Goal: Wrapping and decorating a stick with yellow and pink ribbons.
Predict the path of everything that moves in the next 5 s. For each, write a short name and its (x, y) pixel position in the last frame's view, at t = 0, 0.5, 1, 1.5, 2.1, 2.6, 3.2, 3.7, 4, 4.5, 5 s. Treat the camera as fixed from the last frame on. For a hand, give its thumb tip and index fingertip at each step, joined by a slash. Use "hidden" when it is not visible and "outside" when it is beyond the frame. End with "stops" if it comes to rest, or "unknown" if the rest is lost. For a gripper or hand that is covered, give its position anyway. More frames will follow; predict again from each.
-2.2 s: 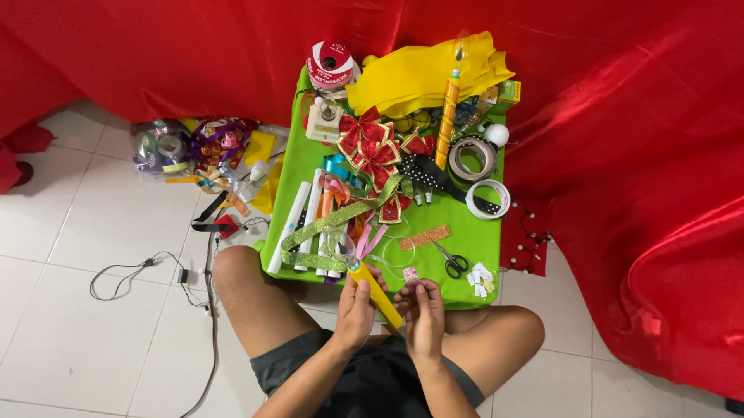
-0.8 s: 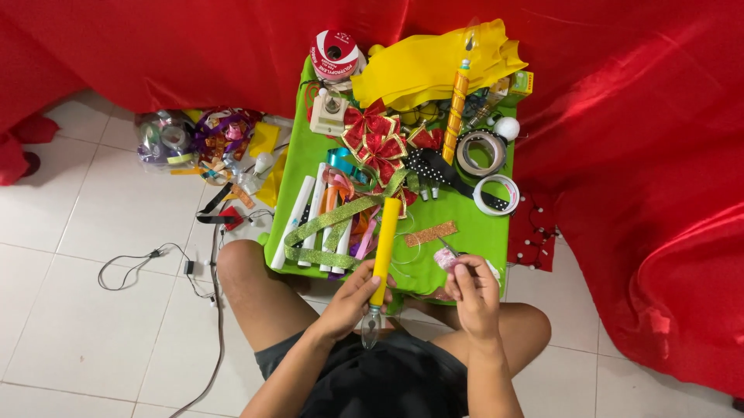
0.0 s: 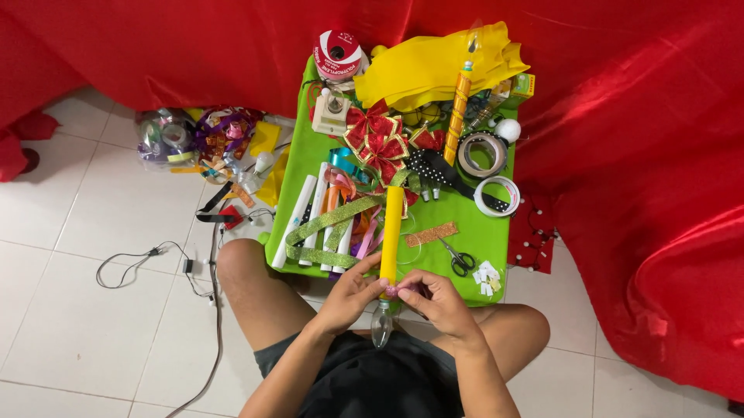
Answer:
yellow candle stick with clear bulb: (389, 253) (393, 256) (393, 255) (391, 252) (391, 252) (389, 252) (388, 253) (387, 251) (388, 255) (393, 265) (396, 307)
pink glitter ribbon: (393, 290) (389, 290) (388, 289) (390, 289) (390, 289) (393, 287) (399, 285) (390, 290) (389, 293) (379, 306) (381, 325)
left hand: (386, 284)/(388, 254) (390, 285)/(391, 257) (389, 285)/(390, 257) (389, 284)/(388, 255) (390, 284)/(389, 253) (385, 279)/(384, 250) (398, 294)/(384, 249) (390, 291)/(385, 251) (389, 293)/(389, 258) (386, 307)/(391, 268) (376, 326)/(398, 303)
right hand: (399, 295)/(397, 292) (390, 293)/(390, 288) (389, 294)/(389, 286) (390, 293)/(391, 286) (388, 296)/(391, 285) (389, 294)/(392, 283) (388, 291)/(391, 280) (393, 290)/(395, 281) (399, 292)/(399, 286) (426, 285)/(440, 242) (421, 303)/(413, 287)

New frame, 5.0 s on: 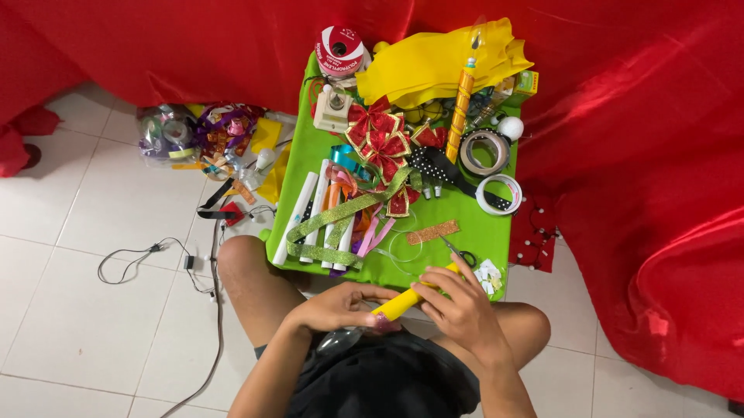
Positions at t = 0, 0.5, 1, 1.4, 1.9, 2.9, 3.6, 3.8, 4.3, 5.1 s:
yellow candle stick with clear bulb: (398, 305) (411, 274) (405, 273) (400, 278) (399, 286) stops
pink glitter ribbon: (382, 323) (384, 272) (385, 265) (385, 267) (387, 273) (395, 276) stops
left hand: (378, 324)/(400, 301) (364, 285)/(382, 269) (380, 283)/(378, 279) (379, 282)/(379, 280) (382, 285)/(382, 284) (387, 287)/(388, 286) (384, 291)/(386, 290) (388, 293)/(390, 292) (385, 291)/(386, 290) (388, 287)/(389, 285)
right hand: (422, 302)/(414, 285) (417, 293)/(427, 275) (407, 295)/(415, 276) (404, 307)/(406, 282) (401, 313)/(400, 293) (404, 318)/(408, 288) (403, 307)/(411, 285) (403, 307)/(410, 284) (404, 307)/(410, 285) (405, 315)/(401, 284)

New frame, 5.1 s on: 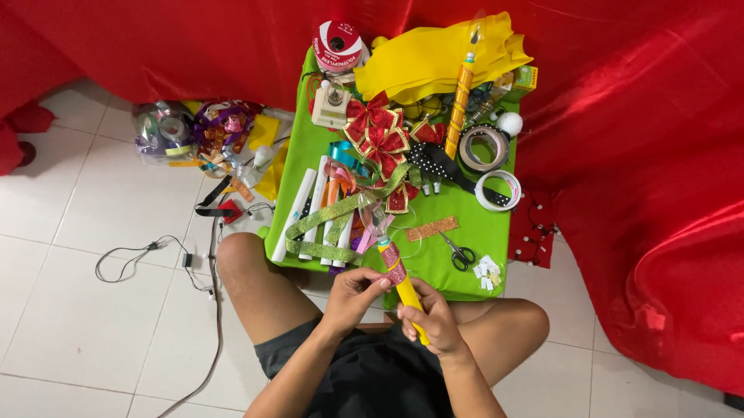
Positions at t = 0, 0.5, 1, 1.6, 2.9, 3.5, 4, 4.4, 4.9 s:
right hand: (405, 312)/(400, 281) (409, 304)/(408, 283) (414, 292)/(398, 282) (408, 300)/(409, 281) (408, 299)/(408, 282) (399, 305)/(402, 283) (409, 296)/(404, 282) (417, 290)/(405, 283) (409, 296)/(408, 280)

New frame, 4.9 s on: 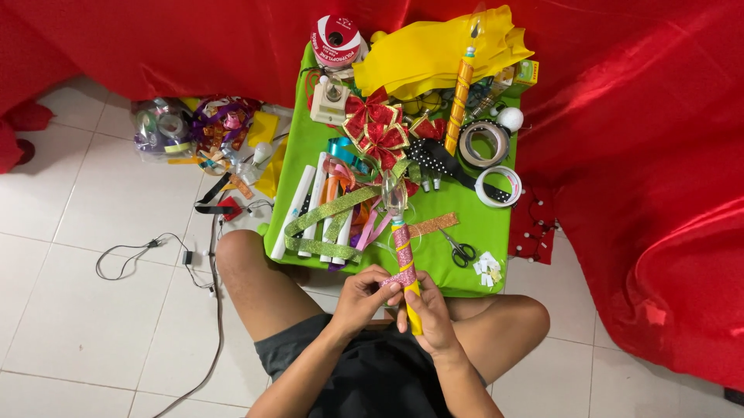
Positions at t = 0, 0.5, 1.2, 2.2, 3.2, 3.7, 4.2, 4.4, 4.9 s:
yellow candle stick with clear bulb: (407, 269) (405, 270) (402, 267) (407, 264) (378, 277) (387, 293) (386, 291) (385, 290) (377, 281)
pink glitter ribbon: (405, 267) (403, 266) (401, 264) (406, 261) (375, 276) (382, 290) (389, 290) (388, 290) (373, 281)
left hand: (396, 288)/(396, 288) (396, 287)/(395, 290) (396, 285)/(395, 286) (399, 291)/(400, 290) (369, 284)/(369, 261) (376, 299)/(380, 275) (373, 291)/(377, 271) (371, 289)/(376, 269) (363, 285)/(366, 265)
right hand: (409, 294)/(407, 277) (398, 308)/(403, 279) (400, 297)/(407, 282) (416, 288)/(408, 281) (438, 274)/(419, 299) (411, 278)/(400, 283) (426, 269)/(411, 275) (417, 273)/(404, 284) (402, 288)/(395, 303)

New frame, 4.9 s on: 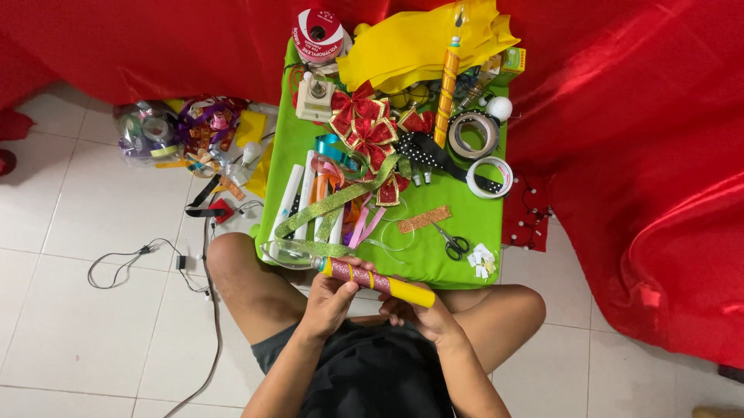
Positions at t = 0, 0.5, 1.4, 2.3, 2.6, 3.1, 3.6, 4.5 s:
yellow candle stick with clear bulb: (369, 279) (374, 283) (364, 265) (362, 264) (360, 266) (358, 264) (353, 266) (351, 265)
pink glitter ribbon: (365, 278) (383, 283) (383, 273) (374, 269) (374, 269) (371, 268) (364, 270) (361, 271)
left hand: (355, 283)/(357, 262) (361, 281)/(366, 263) (353, 260)/(354, 248) (361, 274)/(361, 243) (367, 268)/(371, 256) (364, 263)/(364, 256) (368, 264)/(359, 261) (367, 262)/(357, 261)
right hand: (395, 283)/(389, 299) (416, 265)/(404, 280) (402, 284)/(389, 274) (398, 287)/(390, 267) (400, 279)/(390, 268) (397, 280)/(387, 272) (385, 288)/(381, 284) (381, 289)/(378, 280)

